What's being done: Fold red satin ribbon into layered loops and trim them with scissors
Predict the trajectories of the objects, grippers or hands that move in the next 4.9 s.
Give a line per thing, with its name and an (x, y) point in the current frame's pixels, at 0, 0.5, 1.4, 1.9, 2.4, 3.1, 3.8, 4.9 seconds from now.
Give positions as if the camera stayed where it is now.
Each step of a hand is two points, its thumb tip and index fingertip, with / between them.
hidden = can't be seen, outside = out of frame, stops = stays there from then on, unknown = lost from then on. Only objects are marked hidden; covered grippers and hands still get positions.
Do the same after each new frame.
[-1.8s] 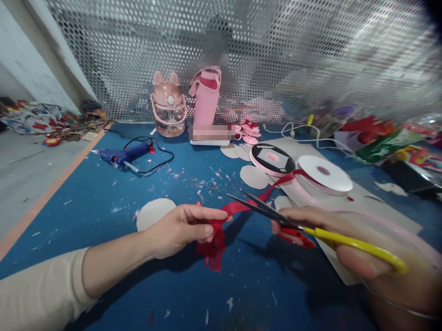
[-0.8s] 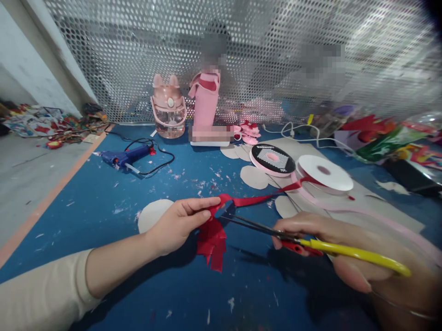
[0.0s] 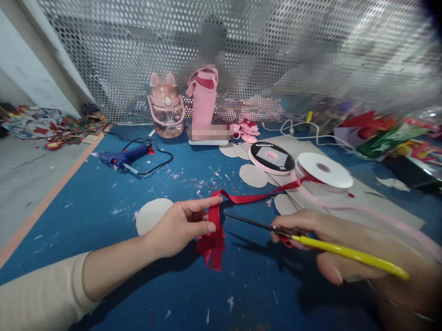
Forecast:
scissors with yellow and red handles: (292, 245) (286, 247) (283, 246) (303, 234) (302, 234) (292, 239) (282, 244) (275, 246)
left hand: (219, 226)/(221, 199) (224, 242)/(228, 207) (224, 248)/(229, 209) (211, 211)/(217, 210) (219, 227)/(228, 211) (222, 232)/(223, 201) (223, 243)/(228, 207) (226, 251)/(231, 213)

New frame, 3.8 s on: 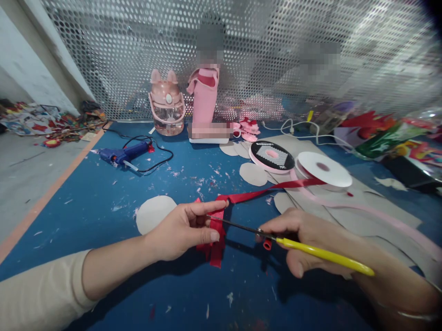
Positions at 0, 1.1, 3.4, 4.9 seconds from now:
scissors with yellow and red handles: (282, 241) (274, 242) (353, 152) hidden
red satin ribbon: (240, 198) (241, 198) (257, 201) (236, 205)
left hand: (224, 239)/(229, 204) (226, 247)/(231, 210) (180, 184)/(180, 151) (221, 235)/(226, 206)
right hand: (300, 283)/(277, 254) (292, 281)/(262, 253) (336, 148)/(338, 147) unknown

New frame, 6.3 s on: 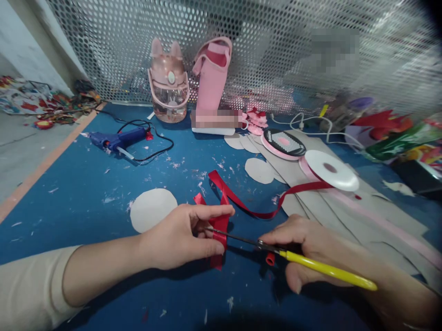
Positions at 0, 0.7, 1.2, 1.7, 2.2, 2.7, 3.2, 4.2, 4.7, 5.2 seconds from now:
scissors with yellow and red handles: (283, 254) (315, 235) (313, 234) (311, 233) (299, 248) (301, 250) (306, 244) (316, 232) (312, 237) (301, 241)
red satin ribbon: (240, 204) (234, 196) (242, 199) (244, 201) (246, 202) (248, 202) (242, 204) (241, 205) (233, 196) (244, 206)
left hand: (228, 251)/(233, 211) (212, 220)/(223, 200) (218, 216)/(220, 208) (221, 220)/(222, 210) (227, 234)/(229, 205) (228, 244)/(233, 208) (230, 253)/(237, 213) (220, 251)/(235, 212) (226, 229)/(232, 206) (229, 241)/(230, 201)
right hand: (288, 299)/(278, 267) (375, 287)/(278, 239) (364, 281)/(275, 234) (356, 282)/(275, 234) (329, 312)/(277, 244) (364, 321)/(284, 255) unknown

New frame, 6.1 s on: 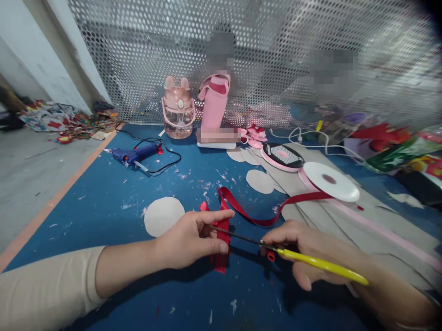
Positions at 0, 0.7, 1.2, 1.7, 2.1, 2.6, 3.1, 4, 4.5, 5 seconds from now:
scissors with yellow and red handles: (282, 252) (289, 248) (284, 213) (279, 210) (288, 215) (279, 203) (277, 205) (289, 217) (292, 237) (295, 262)
left hand: (232, 250)/(234, 214) (232, 251)/(233, 213) (224, 222)/(227, 213) (221, 222)/(219, 209) (221, 220)/(220, 207) (218, 224)/(218, 206) (220, 221)/(224, 205) (228, 234)/(228, 208) (228, 235)/(230, 209) (231, 250)/(236, 218)
right hand: (307, 294)/(278, 262) (312, 287)/(284, 262) (285, 205)/(262, 214) (271, 193)/(259, 206) (279, 198)/(261, 205) (268, 193)/(259, 201) (265, 193)/(259, 199) (272, 227)/(257, 207) unknown

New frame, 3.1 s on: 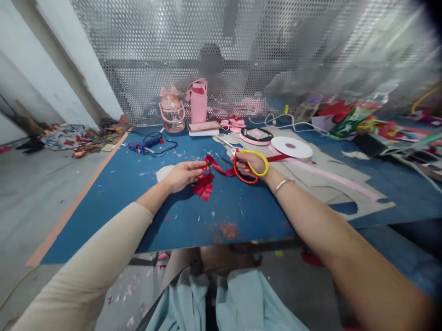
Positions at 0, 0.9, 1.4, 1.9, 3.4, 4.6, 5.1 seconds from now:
scissors with yellow and red handles: (243, 160) (245, 161) (246, 170) (246, 180) (251, 164) (251, 172) (249, 180)
left hand: (205, 172)/(207, 163) (207, 173)/(209, 164) (208, 175)/(211, 165) (209, 182)/(215, 170) (206, 173)/(212, 170) (206, 175)/(209, 165) (210, 180)/(214, 168)
right hand: (233, 153)/(232, 160) (235, 168)/(229, 162) unknown

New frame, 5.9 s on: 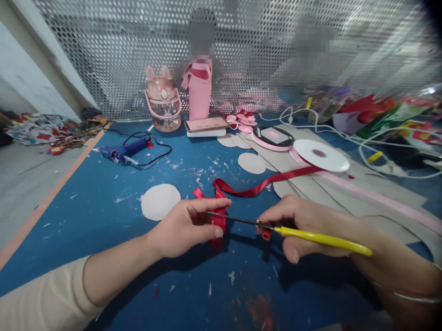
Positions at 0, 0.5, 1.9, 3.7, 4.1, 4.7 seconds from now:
scissors with yellow and red handles: (280, 230) (290, 210) (264, 194) hidden (282, 228) (279, 229)
red satin ribbon: (240, 194) (243, 193) (240, 195) (240, 181) stops
left hand: (225, 235)/(231, 202) (213, 222)/(225, 198) (212, 202)/(217, 195) (224, 228)/(226, 195) (225, 231)/(228, 197) (225, 233)/(227, 197)
right hand: (291, 268)/(276, 243) (305, 230)/(268, 219) (254, 197)/(256, 194) unknown

